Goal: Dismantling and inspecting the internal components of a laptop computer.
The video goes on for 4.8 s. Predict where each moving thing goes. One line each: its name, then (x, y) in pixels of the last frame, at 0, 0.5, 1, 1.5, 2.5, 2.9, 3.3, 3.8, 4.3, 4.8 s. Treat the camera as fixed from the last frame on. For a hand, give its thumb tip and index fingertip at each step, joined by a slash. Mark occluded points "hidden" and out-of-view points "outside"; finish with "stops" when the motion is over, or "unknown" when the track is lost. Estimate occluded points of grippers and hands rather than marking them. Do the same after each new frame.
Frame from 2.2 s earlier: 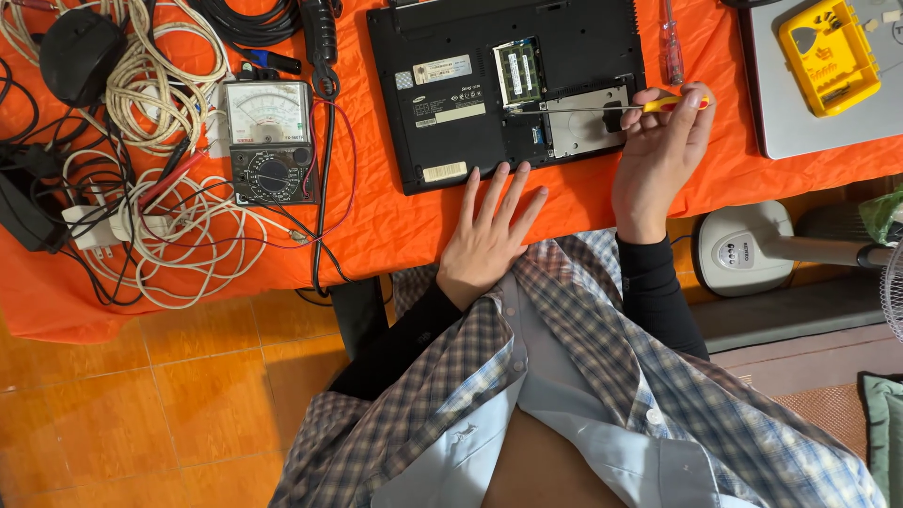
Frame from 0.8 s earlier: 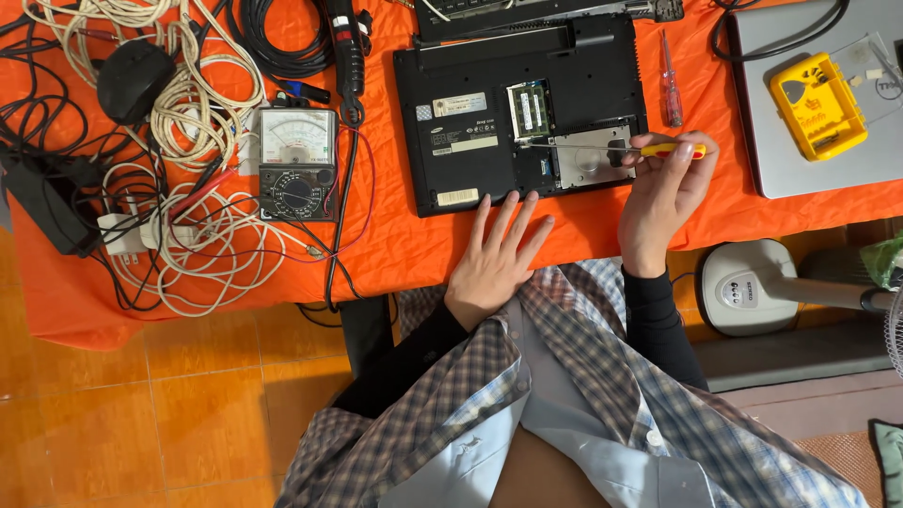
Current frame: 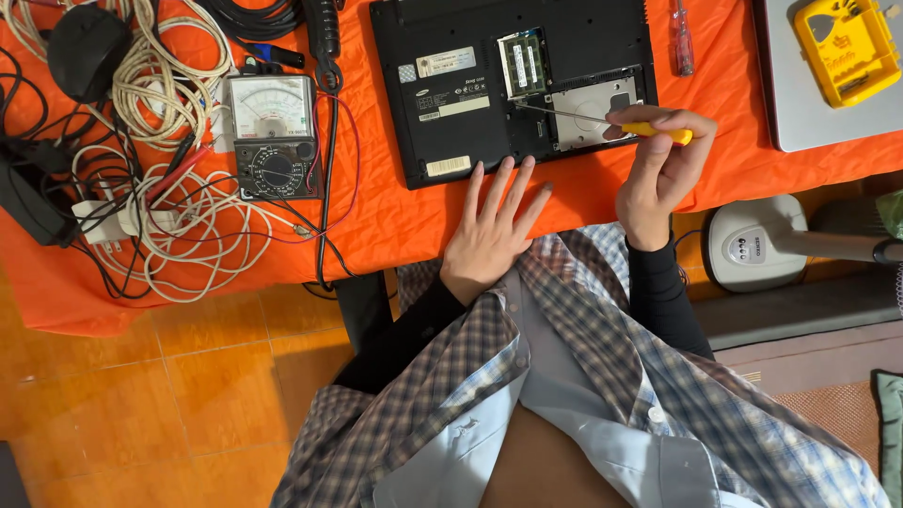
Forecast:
yellow-handled screwdriver: (618, 124) (612, 130) (613, 132) (617, 130) (623, 125) (625, 120) (638, 115) (639, 109) (651, 97) (654, 88)
left hand: (535, 242)/(548, 183) (535, 241)/(547, 182) (535, 240)/(547, 183) (535, 243)/(548, 184) (534, 246)/(547, 188) (531, 247)/(547, 188) (532, 243)/(548, 187) (542, 233)/(534, 168) outside outside
right hand: (661, 134)/(659, 127) (649, 150)/(653, 132) (653, 148)/(656, 132) (658, 146)/(660, 131) (667, 137)/(669, 124) (671, 133)/(672, 118) (690, 126)/(686, 117) (697, 113)/(690, 108) (719, 94)/(706, 82) (723, 87)/(709, 75)

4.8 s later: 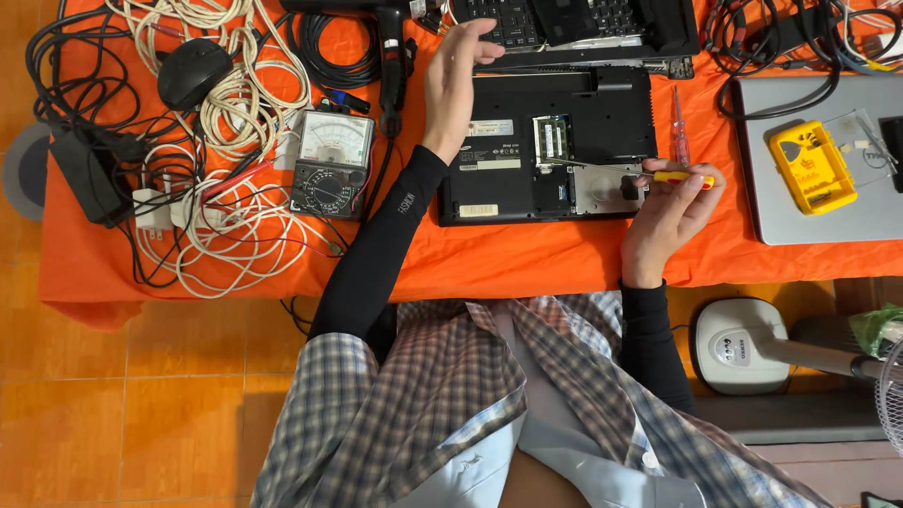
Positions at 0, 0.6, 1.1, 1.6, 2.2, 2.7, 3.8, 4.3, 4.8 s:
yellow-handled screwdriver: (645, 174) (645, 179) (638, 178) (635, 178) (636, 180) (643, 182) (666, 56) (620, 12) (625, 4)
left hand: (469, 39)/(492, 26) (450, 46)/(481, 36) (450, 48)/(480, 41) (464, 55)/(482, 46) (462, 54)/(477, 39) (453, 66)/(469, 83) (447, 11)/(468, 6) (465, 3)/(478, 0) (416, 18)/(438, 36)
right hand: (700, 178)/(689, 169) (701, 182)/(689, 172) (696, 183)/(683, 175) (691, 181)/(680, 172) (692, 182)/(679, 174) (695, 185)/(684, 175) (717, 20)/(713, 22) (613, 27)/(612, 16) (628, 16)/outside

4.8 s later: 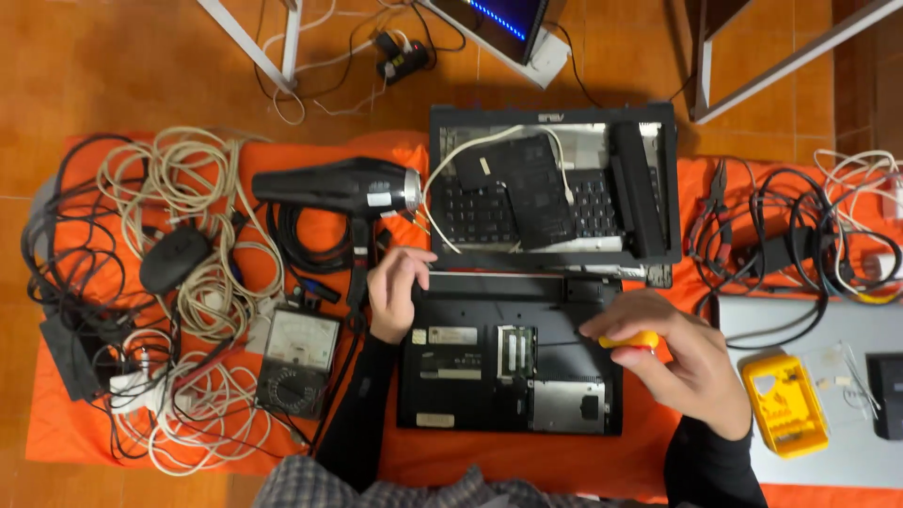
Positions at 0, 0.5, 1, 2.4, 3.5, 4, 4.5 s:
yellow-handled screwdriver: (610, 340) (606, 378) (611, 437) (598, 450) (617, 364) (590, 387) (581, 392)
left hand: (406, 255)/(430, 259) (411, 263)/(436, 266) (411, 261)/(436, 265) (412, 261)/(439, 269) (416, 265)/(442, 274) unknown
right hand: (611, 354)/(615, 333) (610, 391)/(616, 370) (611, 455)/(619, 434) (600, 465)/(607, 441) (644, 359)/(659, 331) (615, 400)/(635, 365) (602, 405)/(620, 368)

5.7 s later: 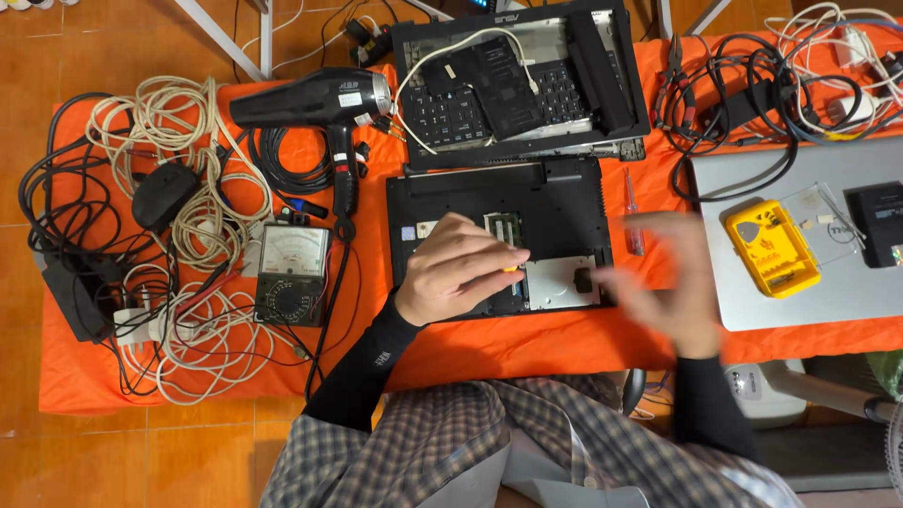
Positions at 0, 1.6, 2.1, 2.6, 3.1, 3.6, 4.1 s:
yellow-handled screwdriver: (511, 267) (504, 297) (506, 298) (523, 273) hidden hidden hidden
left hand: (520, 279)/(521, 260) (511, 309)/(507, 287) (513, 309)/(509, 289) (531, 283)/(537, 254) (517, 292)/(541, 285) (440, 220)/(454, 218) (407, 190)/(432, 203)

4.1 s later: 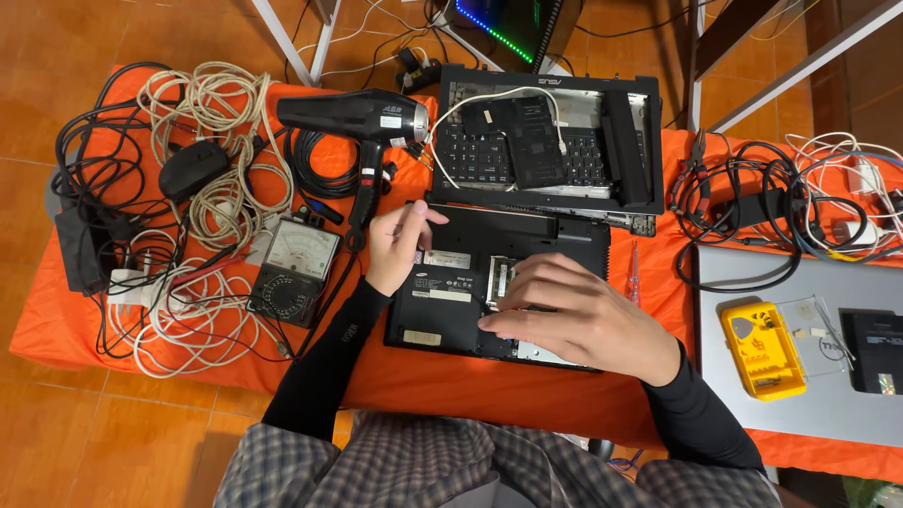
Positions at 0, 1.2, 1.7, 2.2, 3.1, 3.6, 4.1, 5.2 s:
left hand: (422, 205)/(443, 223) (408, 196)/(426, 219) (403, 193)/(422, 216) (398, 189)/(417, 213) stops
right hand: (511, 346)/(488, 318) (508, 333)/(480, 310) (510, 332)/(485, 310) (507, 333)/(481, 306) (510, 331)/(480, 303) (513, 307)/(488, 278) (510, 317)/(486, 286) (503, 325)/(484, 297)

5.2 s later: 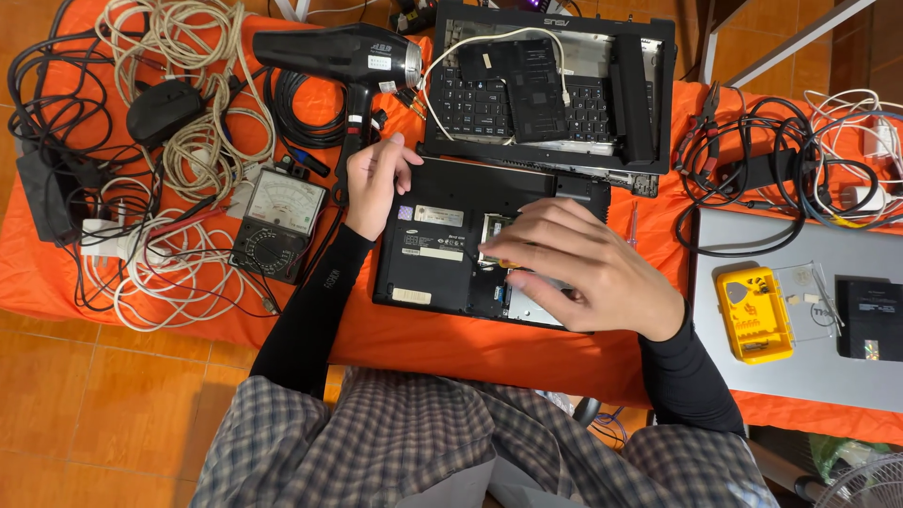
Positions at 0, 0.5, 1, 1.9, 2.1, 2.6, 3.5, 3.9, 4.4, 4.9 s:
left hand: (397, 139)/(417, 165) (381, 147)/(399, 168) (381, 147)/(403, 170) (381, 142)/(403, 165) (377, 147)/(400, 168) (384, 154)/(407, 174) (389, 157)/(412, 178) stops
right hand: (508, 283)/(489, 253) (512, 269)/(503, 245) (509, 269)/(500, 246) (503, 286)/(481, 261) (513, 283)/(485, 263) (503, 283)/(481, 257) (515, 283)/(479, 263) (515, 287)/(487, 272) (514, 284)/(485, 263) (508, 285)/(488, 259)

